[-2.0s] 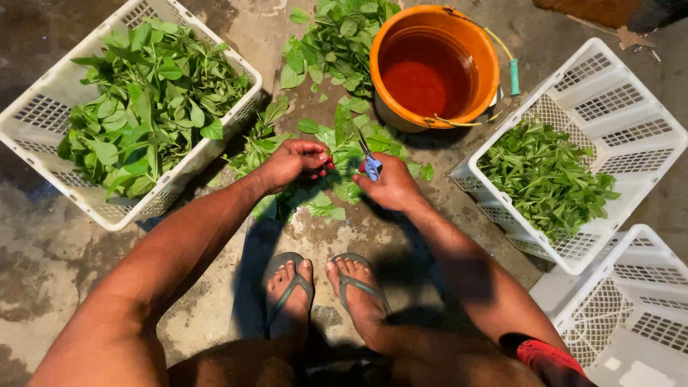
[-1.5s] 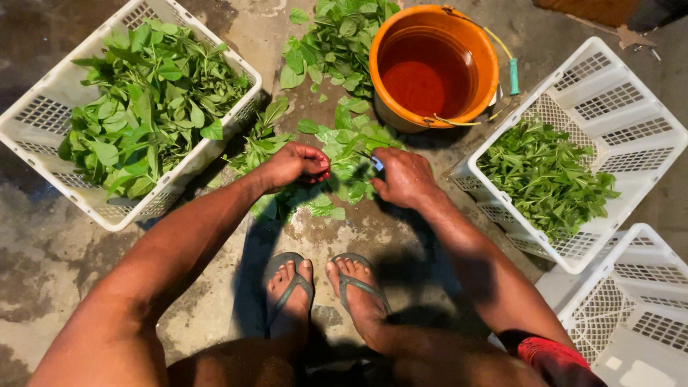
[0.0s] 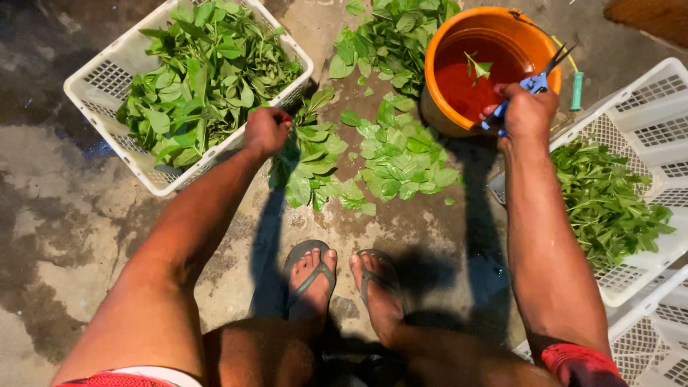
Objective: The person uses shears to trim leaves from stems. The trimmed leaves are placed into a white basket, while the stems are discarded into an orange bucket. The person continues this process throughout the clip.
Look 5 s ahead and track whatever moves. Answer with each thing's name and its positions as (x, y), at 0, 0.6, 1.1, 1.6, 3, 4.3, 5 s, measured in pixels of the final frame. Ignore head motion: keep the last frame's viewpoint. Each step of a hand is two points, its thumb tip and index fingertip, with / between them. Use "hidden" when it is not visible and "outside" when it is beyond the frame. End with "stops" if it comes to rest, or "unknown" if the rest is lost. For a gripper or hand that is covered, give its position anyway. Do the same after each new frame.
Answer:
blue-handled shears: (534, 83) (395, 122) (382, 138) (399, 157) (420, 135) (411, 144) (451, 107)
leafy green stem: (476, 68) (487, 88) stops
leafy green stem: hidden hidden (310, 110) (387, 98) (417, 128) (414, 140) (431, 119)
left hand: (288, 123)/(289, 120) (267, 140)/(277, 126) (285, 128)/(289, 128) (342, 109)/(342, 105) (365, 124)/(368, 121) (372, 132)/(374, 136) (347, 120)/(352, 122)
right hand: (506, 84)/(504, 85) (384, 138)/(387, 130) (374, 155)/(378, 147) (389, 172)/(389, 158) (404, 153)/(416, 121) (409, 160)/(411, 138) (429, 110)/(431, 110)

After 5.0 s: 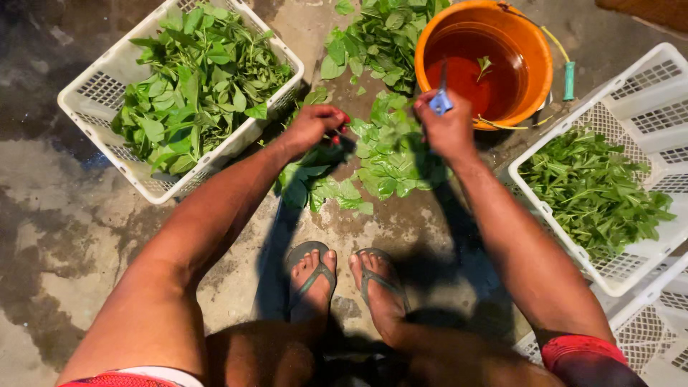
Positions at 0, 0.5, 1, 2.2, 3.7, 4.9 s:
blue-handled shears: (441, 101) (487, 93) (451, 120) (404, 136) (411, 135) (413, 146)
leafy green stem: (406, 114) (489, 51) (535, 87) stops
leafy green stem: hidden hidden (302, 118) (391, 121) (400, 110) (394, 145)
left hand: (339, 120)/(344, 122) (269, 137)/(284, 119) (277, 127)/(279, 130) (355, 126)/(358, 121) (355, 116)/(360, 118) (350, 146)/(355, 148)
right hand: (418, 105)/(421, 105) (461, 97)/(470, 87) (430, 125)/(437, 119) (397, 151)/(405, 143) (400, 144)/(411, 127) (393, 147)/(397, 147)

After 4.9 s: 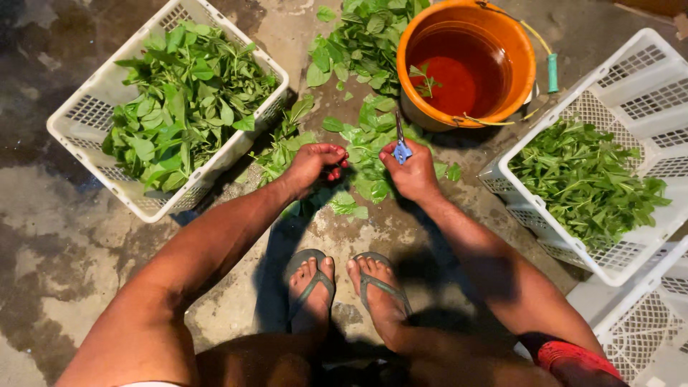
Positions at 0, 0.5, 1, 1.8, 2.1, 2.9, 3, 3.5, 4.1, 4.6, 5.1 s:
blue-handled shears: (401, 151) (493, 96) (445, 131) (395, 166) (376, 171) (384, 156) (384, 155) (394, 150) (399, 150) (384, 142) (396, 150)
leafy green stem: (375, 154) (443, 61) (472, 60) stops
leafy green stem: hidden hidden (284, 134) (358, 120) (373, 122) (388, 125) (388, 126) (385, 122) (383, 127) (384, 122) (388, 126)
left hand: (340, 154)/(345, 156) (257, 148)/(256, 135) (264, 141)/(268, 141) (316, 126)/(320, 132) (331, 123)/(336, 126) (340, 134)/(346, 135) (341, 134)/(346, 136) (337, 124)/(342, 130) (338, 131)/(342, 140) (339, 139)/(345, 143) (339, 133)/(344, 141)
right hand: (381, 153)/(386, 152) (466, 90)/(477, 78) (421, 130)/(425, 126) (380, 176)/(383, 166) (361, 185)/(366, 175) (369, 169)/(376, 159) (369, 169)/(377, 159) (384, 163)/(395, 145) (387, 162)/(391, 147) (372, 157)/(370, 133) (383, 165)/(390, 149)

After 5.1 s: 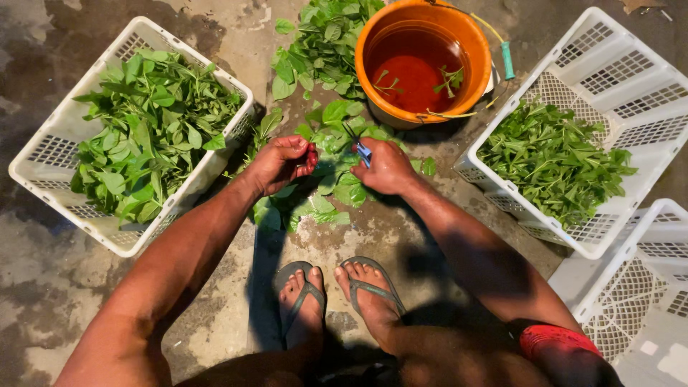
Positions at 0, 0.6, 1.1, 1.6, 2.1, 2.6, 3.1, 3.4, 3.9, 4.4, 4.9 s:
blue-handled shears: (363, 153) (379, 130) (417, 118) (378, 159) (372, 153) (382, 149) (364, 166) (373, 165) (376, 158) (370, 160) (380, 132)
leafy green stem: (332, 133) (339, 132) (422, 54) (402, 55) stops
leafy green stem: hidden hidden hidden (329, 169) (341, 160) (340, 145) (347, 141) (345, 144) (344, 150) (345, 162) (352, 142)
left hand: (306, 142)/(312, 150) (312, 144)/(317, 150) (312, 148)/(319, 153) (318, 175)/(318, 178) (335, 171)/(337, 169) (332, 159)/(330, 159) (331, 155)/(329, 151) (331, 153)/(330, 149) (329, 160)/(329, 153) (333, 172)/(334, 167) (339, 162)/(339, 151)
right hand: (353, 169)/(358, 153) (358, 139)/(361, 139) (394, 117)/(396, 110) (377, 165)/(380, 164) (363, 158)/(366, 153) (367, 154)/(368, 135) (358, 183)/(360, 171) (365, 180)/(368, 172) (375, 174)/(377, 165) (383, 171)/(377, 161) (363, 142)/(366, 141)

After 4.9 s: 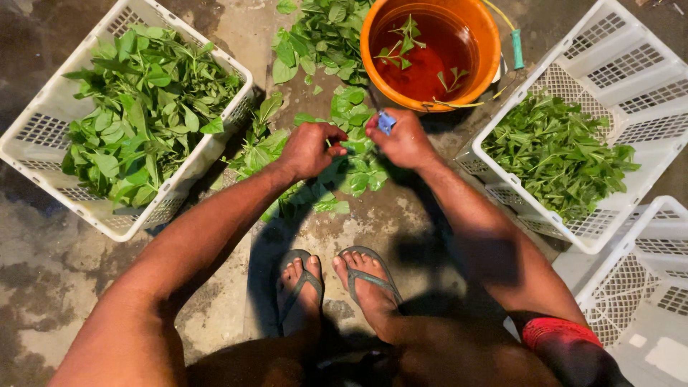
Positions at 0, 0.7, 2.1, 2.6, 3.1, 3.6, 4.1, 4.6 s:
blue-handled shears: (385, 123) (374, 157) (380, 149) (393, 129) (392, 123) (374, 160) (364, 152) (364, 154)
leafy green stem: (362, 132) (422, 84) stops
broad-leaved green stem: hidden (340, 170) (337, 124) (338, 135) (353, 130) (340, 124) (346, 136) (342, 153)
left hand: (342, 152)/(342, 140) (328, 184)/(330, 174) (350, 153)/(353, 143) (336, 154)/(342, 148) (328, 157)/(337, 148) (309, 143)/(314, 133) (321, 152)/(318, 144) (319, 157)/(317, 148)
right hand: (367, 133)/(371, 131) (366, 164)/(367, 154) (363, 150)/(365, 148) (380, 132)/(368, 129) (363, 126)/(366, 126) (363, 173)/(365, 155) (359, 169)/(366, 159) (372, 168)/(370, 150)

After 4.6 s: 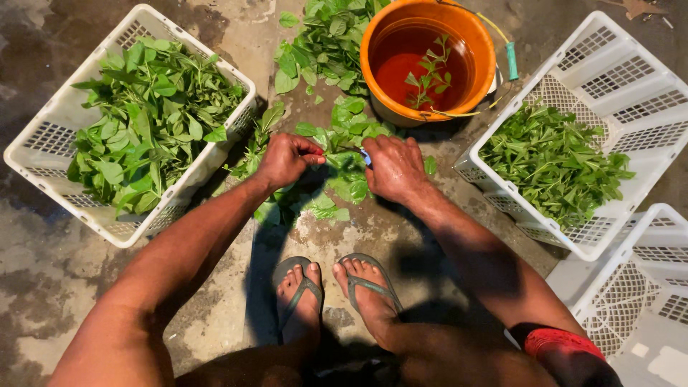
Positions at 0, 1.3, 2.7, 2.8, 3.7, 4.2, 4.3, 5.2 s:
blue-handled shears: (365, 157) (369, 159) (377, 177) (370, 179) (416, 129) (409, 152) (402, 155) (365, 177)
broad-leaved green stem: (344, 156) (348, 165) (446, 70) stops
small green sprig: hidden hidden (345, 191) (340, 193) (406, 55) stops
leafy green stem: hidden (268, 120) (268, 120) (268, 120) (268, 120) (278, 118) (299, 132) hidden
left hand: (321, 161)/(319, 152) (330, 171)/(328, 166) (332, 198)/(332, 195) (332, 204)/(333, 201) (274, 160)/(269, 132) (280, 145)/(274, 131) (288, 160)/(289, 145) (304, 167)/(307, 167)
right hand: (374, 171)/(371, 153) (365, 176)/(364, 165) (363, 192)/(360, 183) (355, 195)/(357, 189) (389, 137)/(396, 117) (386, 159)/(389, 146) (379, 164)/(381, 151) (353, 189)/(355, 178)

